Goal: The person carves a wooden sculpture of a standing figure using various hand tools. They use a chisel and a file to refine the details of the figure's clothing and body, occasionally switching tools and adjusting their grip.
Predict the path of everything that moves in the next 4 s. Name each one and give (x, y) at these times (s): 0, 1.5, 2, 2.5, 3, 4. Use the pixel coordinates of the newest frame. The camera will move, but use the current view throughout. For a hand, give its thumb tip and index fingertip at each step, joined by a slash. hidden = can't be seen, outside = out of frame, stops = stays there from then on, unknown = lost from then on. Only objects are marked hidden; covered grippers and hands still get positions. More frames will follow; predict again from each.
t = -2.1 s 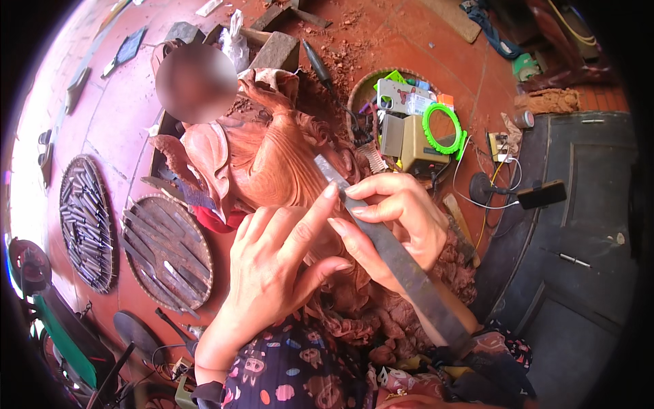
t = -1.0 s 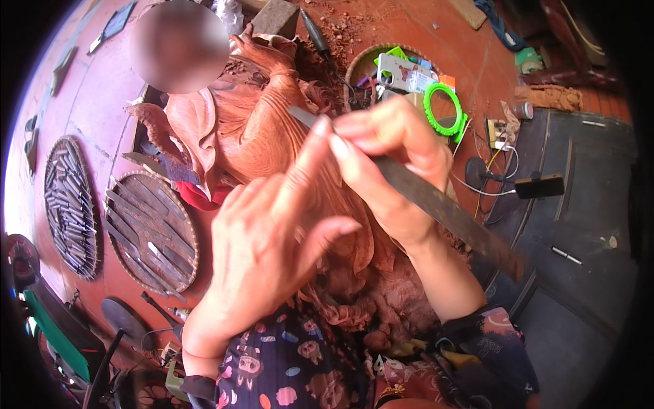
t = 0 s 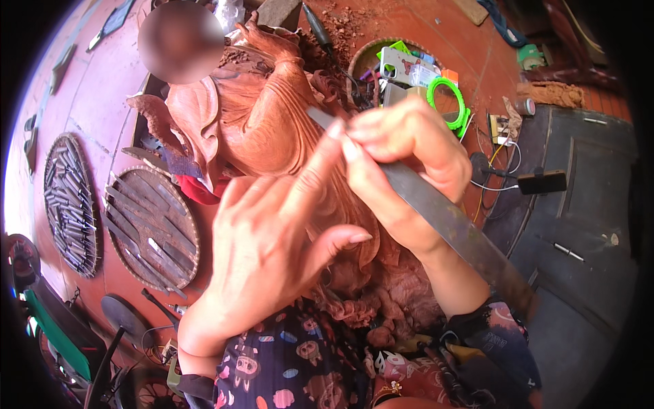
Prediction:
long flat steel chisel blade: (421, 197) (399, 239) (412, 253) (417, 228) (426, 190) (414, 253)
left hand: (362, 239)/(321, 129) (311, 201)/(328, 145) (317, 214)/(338, 155) (330, 217)/(346, 150) (323, 197)/(338, 126) (328, 228)/(346, 167)
right hand: (345, 146)/(373, 157) (347, 170)/(360, 184) (351, 176)/(370, 189) (357, 164)/(384, 180) (357, 142)/(385, 161) (356, 182)/(377, 197)

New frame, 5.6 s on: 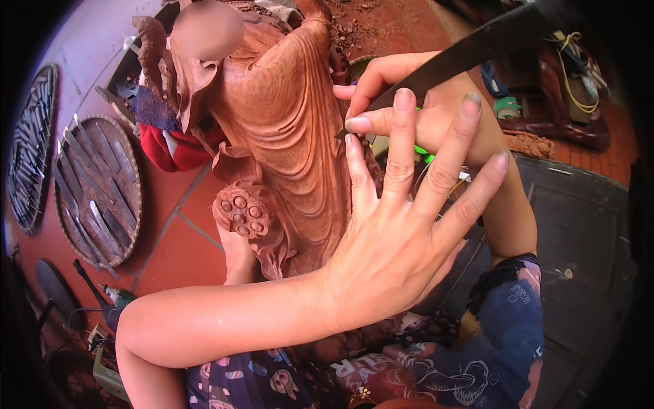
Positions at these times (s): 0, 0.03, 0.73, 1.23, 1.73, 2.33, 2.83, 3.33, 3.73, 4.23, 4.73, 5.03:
long flat steel chisel blade: (439, 67) (438, 67) (422, 54) (419, 22) (432, 37) (401, 35) (426, 31) (428, 34) (505, 217) (505, 166) (479, 231) (427, 152)
left hand: (440, 239)/(497, 167) (439, 240)/(497, 165) (449, 216)/(489, 122) (454, 201)/(492, 101) (456, 187)/(495, 90) (441, 192)/(467, 91) (446, 189)/(475, 91) (443, 183)/(478, 92) (379, 256)/(372, 239) (401, 294)/(414, 227) (359, 270)/(336, 226) (422, 259)/(392, 268)
right hand: (353, 129)/(356, 120) (354, 130)/(357, 120) (341, 109)/(347, 104) (343, 86)/(355, 82) (340, 81)/(352, 81) (333, 93)/(340, 86) (338, 89)/(346, 87) (356, 73)/(361, 68) (396, 260)/(400, 232) (490, 112)/(478, 80) (472, 246)/(420, 241) (447, 131)/(461, 95)

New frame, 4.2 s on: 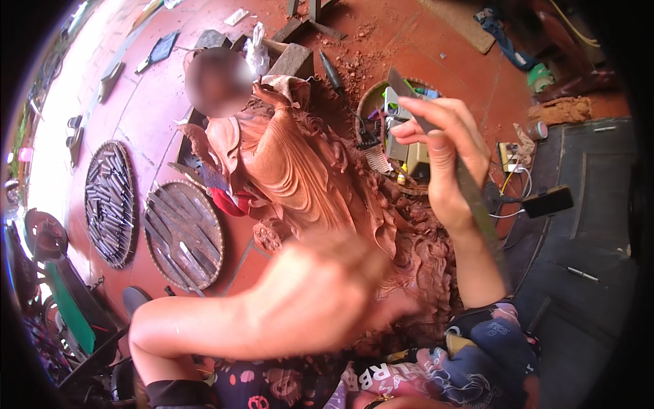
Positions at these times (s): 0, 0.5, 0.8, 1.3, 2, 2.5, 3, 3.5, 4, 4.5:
long flat steel chisel blade: (455, 169) (455, 235) (403, 175) (392, 117) (361, 134) (368, 149) (385, 143) (391, 160) (395, 163) (411, 177)
left hand: (387, 295)/(385, 241) (353, 276)/(328, 246) (395, 266)/(376, 274) (380, 195)/(389, 182) (352, 137)/(359, 117) (349, 153)/(361, 136) (349, 153)/(363, 138) (360, 175)/(373, 163) (359, 180)/(375, 171) (375, 199)/(389, 188)
right hand: (415, 129)/(404, 101) (404, 251)/(385, 251) (405, 154)/(402, 120) (312, 141)/(305, 122) (315, 138)/(302, 127) (318, 144)/(304, 135) (321, 147)/(308, 136) (332, 162)/(319, 154) (332, 168)/(322, 159) (349, 183)/(340, 174)

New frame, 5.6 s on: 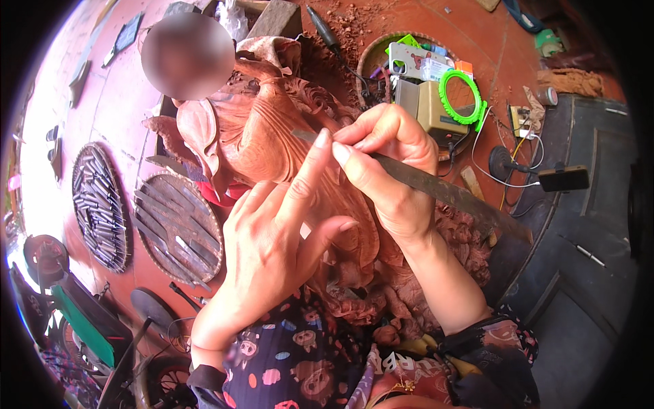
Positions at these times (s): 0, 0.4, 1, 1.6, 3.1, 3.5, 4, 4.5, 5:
long flat steel chisel blade: (417, 180) (408, 168) (426, 189) (432, 205) (422, 232) (395, 258) (386, 271) (423, 243) (415, 215)
left hand: (349, 225)/(319, 134) (351, 219)/(312, 126) (355, 241)/(329, 145) (353, 256)/(335, 164) (348, 253)/(332, 166) (344, 265)/(328, 179) (340, 265)/(332, 189) (355, 271)/(342, 196) (348, 253)/(335, 176)
right hand: (339, 151)/(361, 153) (328, 138)/(354, 146) (346, 159)/(373, 170) (354, 178)/(381, 187) (343, 179)/(372, 192) (341, 192)/(364, 214) (343, 201)/(355, 219) (366, 211)/(390, 216) (349, 182)/(372, 192)

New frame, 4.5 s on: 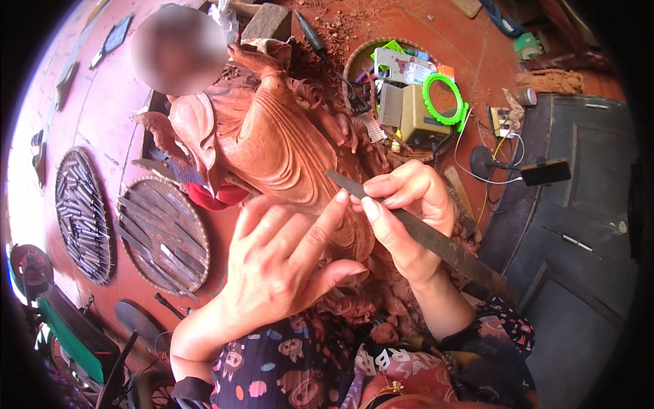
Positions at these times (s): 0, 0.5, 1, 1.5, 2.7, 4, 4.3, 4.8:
long flat steel chisel blade: (421, 232) (410, 206) (421, 217) (445, 234) (413, 259) (395, 239) (400, 249) (433, 150)
left hand: (354, 265)/(340, 190) (345, 249)/(332, 172) (349, 257)/(340, 179) (345, 262)/(336, 179) (345, 271)/(337, 189) (336, 259)/(314, 164) (340, 268)/(303, 178) (379, 292)/(366, 281)
right hand: (363, 204)/(388, 208) (346, 176)/(369, 186) (353, 188)/(378, 199) (396, 211)/(420, 210) (356, 217)/(384, 222) (319, 182)/(353, 196) (319, 184)/(351, 199) (424, 198)/(448, 140)

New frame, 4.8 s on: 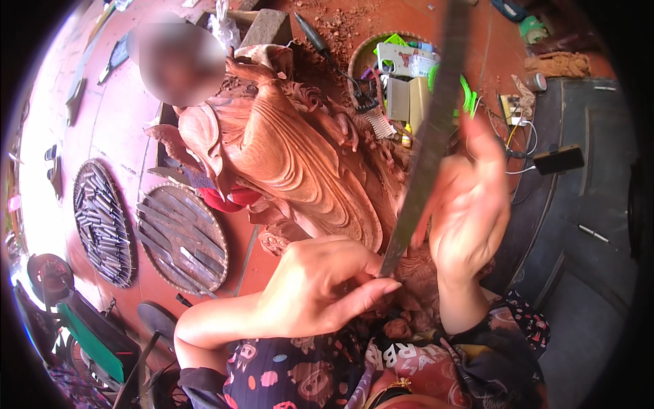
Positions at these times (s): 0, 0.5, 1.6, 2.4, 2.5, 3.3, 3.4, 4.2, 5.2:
long flat steel chisel blade: (433, 143) (406, 195) (387, 218) (421, 239) (421, 215) (428, 202) (430, 203) (406, 68) (374, 65)
left hand: (384, 287)/(371, 276) (349, 239)/(334, 160) (333, 237)/(296, 154) (349, 275)/(337, 195) (347, 262)/(337, 180) (354, 273)/(352, 183) (354, 273)/(352, 183) (458, 258)/(505, 209) (452, 220)/(462, 132)
right hand: (420, 194)/(443, 133) (367, 174)/(345, 165) (312, 173)/(346, 186) (352, 203)/(383, 212) (355, 188)/(385, 199) (369, 189)/(395, 199) (370, 190)/(397, 199) (347, 155)/(348, 142) (334, 141)/(344, 137)

